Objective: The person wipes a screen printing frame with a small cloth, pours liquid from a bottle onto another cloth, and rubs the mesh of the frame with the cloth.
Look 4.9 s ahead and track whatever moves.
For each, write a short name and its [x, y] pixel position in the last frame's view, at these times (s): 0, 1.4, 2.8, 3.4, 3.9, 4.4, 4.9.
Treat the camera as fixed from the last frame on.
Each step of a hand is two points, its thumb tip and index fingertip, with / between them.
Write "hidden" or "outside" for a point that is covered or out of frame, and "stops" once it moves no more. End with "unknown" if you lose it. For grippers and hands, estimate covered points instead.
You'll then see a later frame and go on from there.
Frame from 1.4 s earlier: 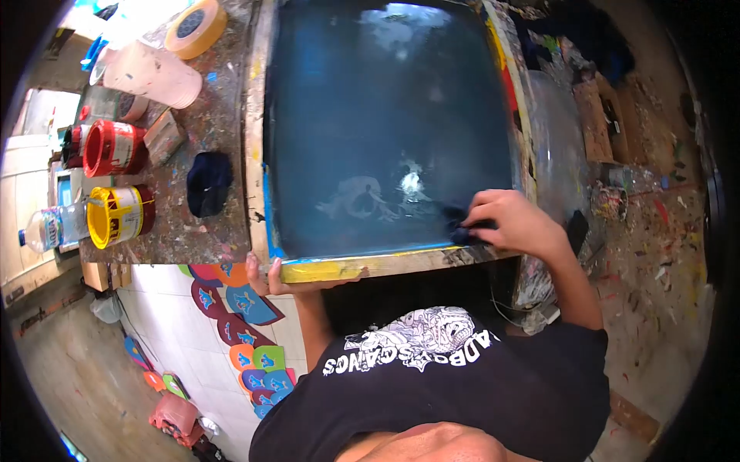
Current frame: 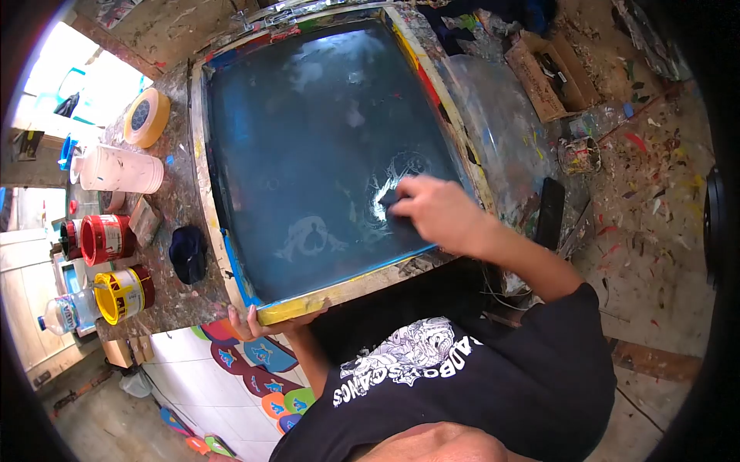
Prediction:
small dark cloth wad: [391, 201] [332, 49] [230, 138] [269, 253] [284, 262] [283, 147] [284, 176]
left hand: [319, 303]/[251, 307] [278, 308]/[250, 310] [300, 305]/[256, 310] [308, 305]/[256, 309] [314, 304]/[256, 307] stops
right hand: [409, 207]/[404, 206] [335, 49]/[334, 50] [260, 122]/[234, 127] [292, 244]/[284, 251] [307, 234]/[297, 246] [324, 166]/[304, 180] [319, 190]/[304, 200]

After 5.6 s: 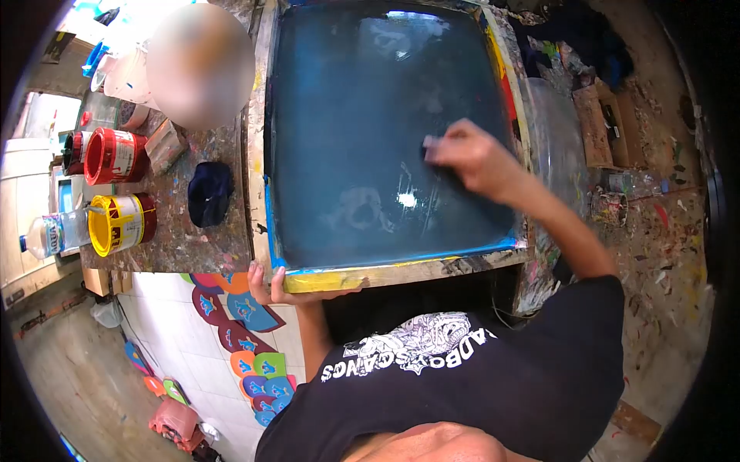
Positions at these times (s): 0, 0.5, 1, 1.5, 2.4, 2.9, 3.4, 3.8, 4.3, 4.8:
small dark cloth wad: [428, 151] [459, 233] [499, 186] [493, 224] [468, 56] [467, 25] [402, 17] [294, 17] [453, 42] [478, 234]
left hand: [352, 285]/[277, 270] [353, 282]/[278, 272] [353, 278]/[278, 269] [353, 280]/[274, 269] [303, 296]/[269, 281] [309, 291]/[275, 278] [306, 287]/[279, 277] [318, 281]/[282, 273] [337, 283]/[281, 270] [331, 286]/[277, 271]
right hand: [452, 166]/[435, 166] [481, 234]/[465, 232] [510, 215]/[499, 193] [504, 222]/[499, 221] [483, 66]/[472, 56] [474, 40]/[471, 35] [412, 20]/[408, 17] [309, 17]/[298, 14] [458, 47]/[448, 42] [495, 240]/[476, 227]

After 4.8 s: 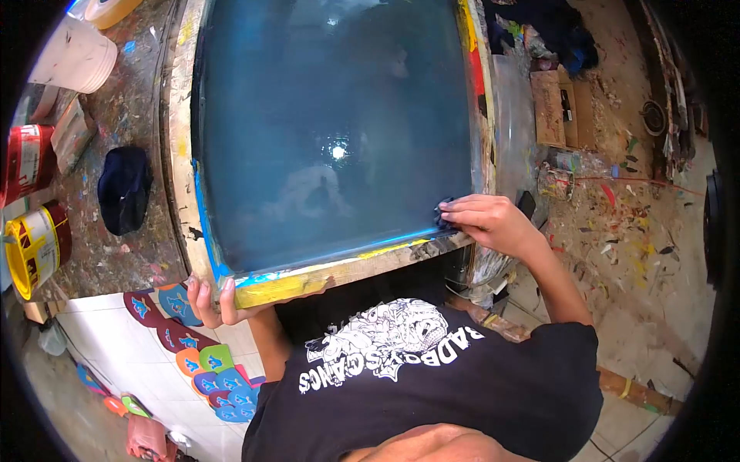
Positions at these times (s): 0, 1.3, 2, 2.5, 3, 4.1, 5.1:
small dark cloth wad: [445, 215] [248, 107] hidden hidden hidden hidden hidden
navy blue fabric rag: hidden hidden hidden [565, 21] [542, 10] outside [236, 13]
left hand: [292, 293]/[222, 284] [282, 280]/[236, 285] [299, 282]/[237, 280] [193, 269]/[182, 268] [183, 275]/[171, 275] [254, 282]/[211, 284] [286, 284]/[230, 288]
right hand: [463, 221]/[444, 208] [291, 105]/[257, 94] unknown

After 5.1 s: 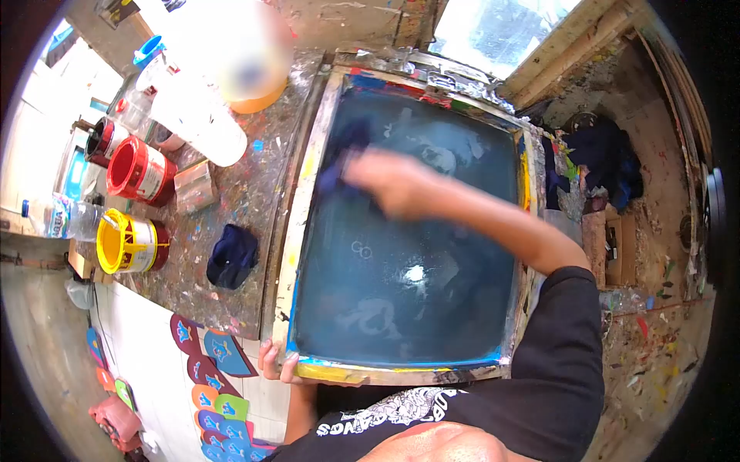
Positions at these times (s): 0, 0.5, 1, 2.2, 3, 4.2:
navy blue fabric rag: [345, 159] [358, 139] [358, 235] [473, 228] [477, 244] [467, 303]
left hand: [333, 369]/[291, 357] [315, 363]/[288, 359] [313, 358]/[288, 362] [330, 374]/[284, 355] [350, 377]/[291, 353] [353, 374]/[288, 352]
right hand: [378, 180]/[351, 165] [382, 191]/[356, 183] [400, 258]/[373, 248] [477, 277]/[463, 254] [474, 285]/[459, 264] [482, 318]/[458, 309]

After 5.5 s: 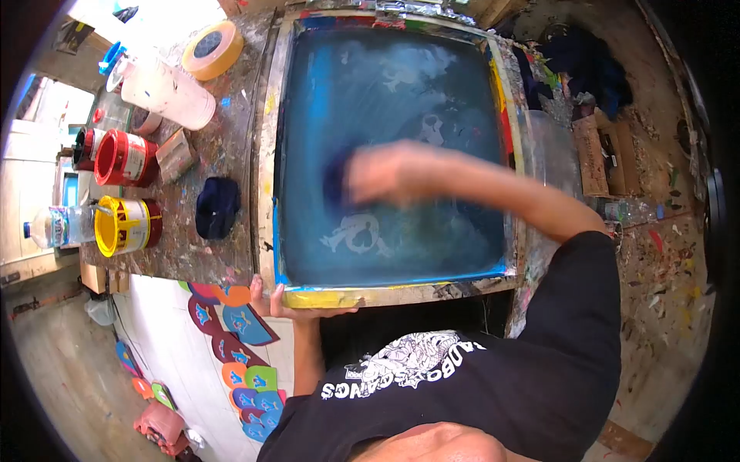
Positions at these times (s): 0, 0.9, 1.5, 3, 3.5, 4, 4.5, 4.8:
navy blue fabric rag: [340, 180] [427, 61] [461, 58] [395, 80] [407, 102] [441, 128] [446, 208] [460, 222]
left hand: [352, 302]/[279, 287] [338, 307]/[279, 292] [318, 305]/[279, 291] [306, 300]/[279, 292] [299, 298]/[278, 289] [289, 297]/[271, 289] [284, 295]/[269, 288] [299, 293]/[273, 285]
right hand: [384, 159]/[355, 158] [444, 80]/[432, 67] [457, 72]/[470, 59] [401, 125]/[410, 90] [416, 154]/[420, 112] [438, 175]/[450, 141] [456, 243]/[449, 197] [466, 252]/[459, 220]

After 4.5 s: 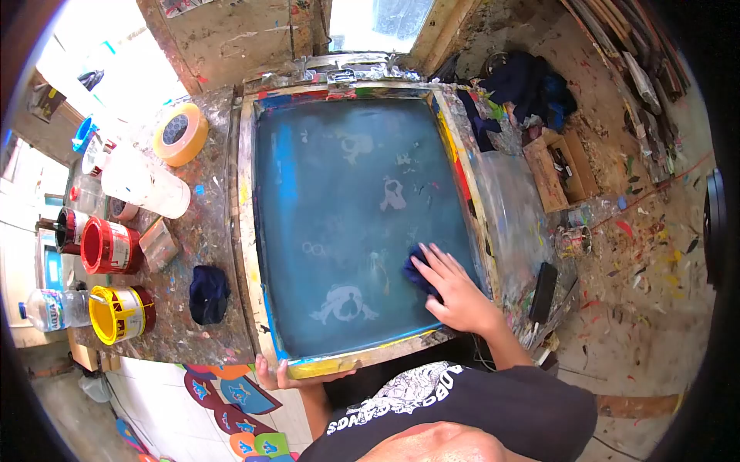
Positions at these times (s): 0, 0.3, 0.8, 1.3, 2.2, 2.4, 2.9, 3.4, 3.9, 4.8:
navy blue fabric rag: [417, 269] [432, 278] [466, 319] [466, 319] [466, 319] [466, 319] [441, 306] [419, 128] [418, 124] [278, 151]
left hand: [286, 367]/[270, 362] [300, 364]/[274, 360] [356, 363]/[287, 365] [356, 367]/[288, 365] [354, 362]/[285, 364] [354, 364]/[284, 364] [352, 363]/[280, 361] [352, 367]/[279, 366] [335, 367]/[280, 367] [349, 365]/[283, 366]
right hand: [432, 295]/[419, 256] [443, 301]/[432, 274] [461, 52]/[468, 56] [440, 79]/[444, 89] [475, 102]/[436, 98] [468, 79]/[438, 82] [454, 306]/[431, 286] [425, 135]/[427, 132] [433, 139]/[423, 125] [300, 150]/[278, 140]

